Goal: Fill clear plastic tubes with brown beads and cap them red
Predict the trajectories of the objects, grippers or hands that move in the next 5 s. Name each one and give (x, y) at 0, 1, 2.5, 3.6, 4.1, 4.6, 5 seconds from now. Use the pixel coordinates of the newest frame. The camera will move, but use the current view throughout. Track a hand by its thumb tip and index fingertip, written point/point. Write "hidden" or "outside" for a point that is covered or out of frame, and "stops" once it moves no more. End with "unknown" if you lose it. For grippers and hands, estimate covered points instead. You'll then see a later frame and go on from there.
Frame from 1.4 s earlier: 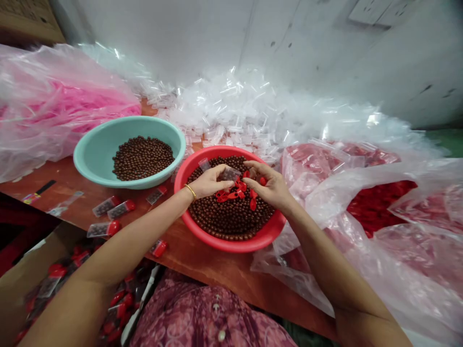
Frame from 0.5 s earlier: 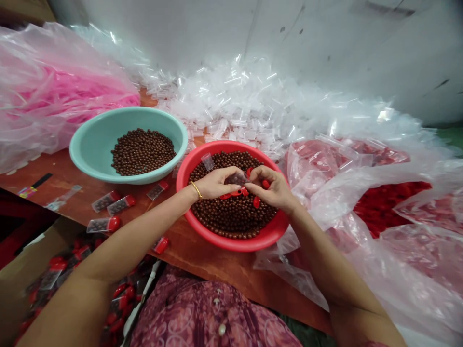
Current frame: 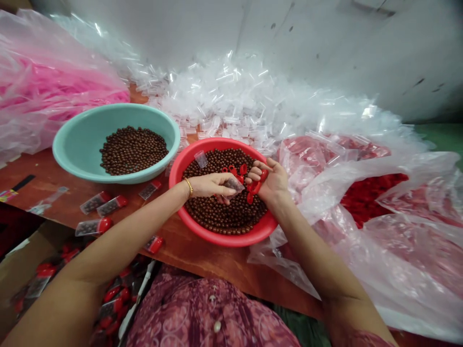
clear plastic tube: (232, 185) (233, 175) (225, 177) (233, 194) (225, 185) hidden hidden
red plastic cap: (263, 175) (248, 166) (230, 173) (241, 192) (235, 182) hidden hidden
left hand: (240, 195)/(238, 190) (240, 185)/(237, 181) (229, 189)/(224, 187) (230, 199)/(231, 193) (225, 192)/(220, 184) unknown
right hand: (261, 156)/(259, 163) (252, 175)/(243, 164) (235, 187)/(232, 163) (239, 154)/(224, 152) (244, 146)/(223, 156) (231, 185)/(230, 184) (248, 169)/(245, 165)

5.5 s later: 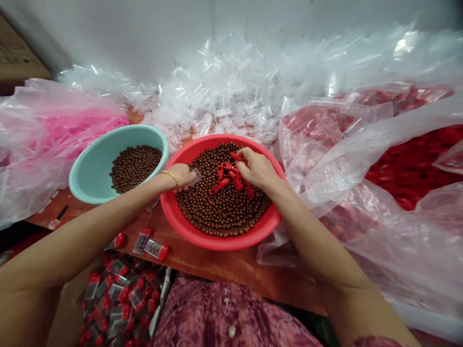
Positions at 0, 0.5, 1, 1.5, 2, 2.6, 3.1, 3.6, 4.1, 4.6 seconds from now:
clear plastic tube: (195, 176) (205, 171) (219, 165) (213, 171) (215, 175) (213, 179) (217, 184) (226, 197) (213, 202) hidden
red plastic cap: (237, 157) (239, 156) (246, 151) (231, 155) (219, 168) (213, 176) (217, 180) (227, 197) (221, 198) hidden
left hand: (199, 174)/(193, 187) (219, 166)/(220, 164) (227, 175)/(225, 165) (223, 182)/(219, 174) (218, 188)/(219, 181) (217, 188)/(212, 186) (221, 194)/(214, 193) (224, 207)/(223, 204) (215, 210)/(209, 205) (122, 268)/(121, 261)
right hand: (240, 162)/(236, 157) (240, 161)/(236, 158) (239, 153)/(241, 160) (233, 158)/(240, 155) (222, 175)/(218, 166) (223, 185)/(210, 172) (220, 189)/(211, 179) (213, 155)/(206, 157) (236, 147)/(219, 157) (218, 162)/(213, 169)

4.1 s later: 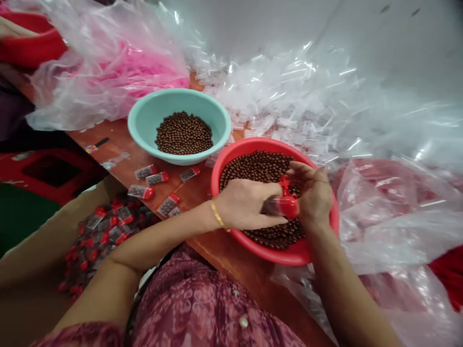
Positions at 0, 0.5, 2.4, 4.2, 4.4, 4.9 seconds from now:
bunch of clear plastic tubes: hidden hidden hidden (278, 175) (278, 176) (265, 170)
red plastic cap: hidden hidden hidden hidden (304, 181) (289, 184)
left hand: (276, 215)/(266, 205) (147, 219)/(144, 212) (306, 124)/(296, 119) (266, 191)/(266, 187) (265, 191)/(274, 181) (251, 177)/(255, 161)
right hand: (324, 164)/(288, 163) (295, 169)/(275, 172) (285, 139)/(287, 128) unknown

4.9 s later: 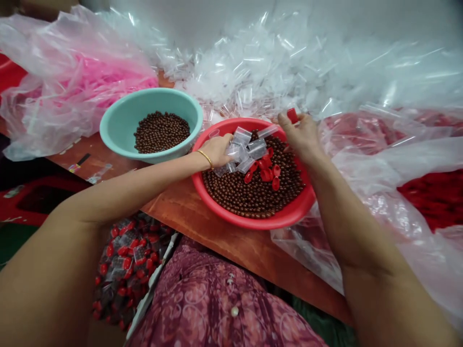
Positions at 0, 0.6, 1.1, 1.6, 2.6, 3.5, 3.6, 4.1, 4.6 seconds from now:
clear plastic tube: hidden hidden (264, 162) (246, 178) hidden (268, 159) (268, 159) (266, 166) (263, 172)
red plastic cap: (261, 156) (246, 164) (290, 152) (272, 165) (299, 146) (287, 149) (283, 149) (286, 152) (280, 163)
left hand: (231, 159)/(233, 144) (250, 186)/(251, 135) (242, 167)/(239, 153) (250, 179)/(251, 170) (240, 191)/(239, 196) (276, 172)/(273, 162) (278, 173)/(273, 163) (277, 179)/(272, 172) (267, 179)/(268, 178)

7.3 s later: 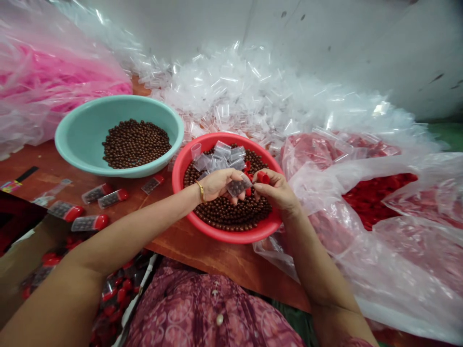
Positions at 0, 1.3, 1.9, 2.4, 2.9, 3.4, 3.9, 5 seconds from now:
clear plastic tube: (237, 187) (238, 184) (242, 201) (149, 200) hidden hidden hidden hidden
red plastic cap: (263, 178) (245, 181) (250, 200) (162, 196) hidden hidden hidden hidden
clear plastic tube: hidden hidden hidden (207, 188) (208, 187) (224, 187) (239, 186) (240, 184)
red plastic cap: hidden hidden hidden hidden (247, 172) (252, 168) (265, 160) (251, 178)
left hand: (242, 180)/(249, 185) (242, 195)/(240, 191) (241, 209)/(239, 200) (163, 204)/(156, 202) (198, 194)/(201, 197) (218, 198)/(214, 202) (245, 196)/(248, 191) (247, 194)/(247, 189)
right hand: (252, 185)/(255, 184) (248, 193)/(241, 174) (244, 161)/(231, 157) (240, 188)/(235, 181) (245, 176)/(245, 173) (247, 172)/(247, 170) (258, 164)/(257, 168) (256, 182)/(240, 181)

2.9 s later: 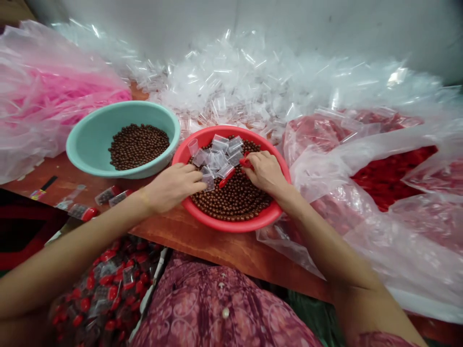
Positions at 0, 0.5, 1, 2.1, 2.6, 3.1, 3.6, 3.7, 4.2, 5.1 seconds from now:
clear plastic tube: (208, 181) (225, 180) (240, 179) (239, 175) (237, 181) (236, 193) (103, 229) hidden hidden hidden
red plastic cap: (245, 163) (250, 158) (262, 149) (246, 168) (240, 177) (241, 191) (114, 219) hidden hidden hidden
clear plastic tube: hidden hidden hidden (198, 174) (198, 174) (198, 174) (198, 174) (198, 174) (204, 177) (243, 173)
red plastic cap: hidden hidden hidden hidden hidden hidden hidden hidden (239, 172) (258, 152)
left hand: (195, 187)/(199, 190) (219, 192)/(216, 196) (244, 186)/(247, 182) (242, 184)/(243, 179) (237, 191)/(237, 188) (236, 197)/(236, 188) (111, 223)/(120, 220) (135, 203)/(145, 202) (201, 174)/(200, 176) (242, 183)/(247, 178)
right hand: (244, 168)/(244, 165) (244, 163)/(245, 161) (255, 154)/(255, 158) (249, 170)/(237, 172) (242, 173)/(237, 183) (236, 151)/(221, 152) (257, 175)/(249, 171) (251, 175)/(244, 172) (237, 172)/(238, 172) (247, 154)/(249, 160)

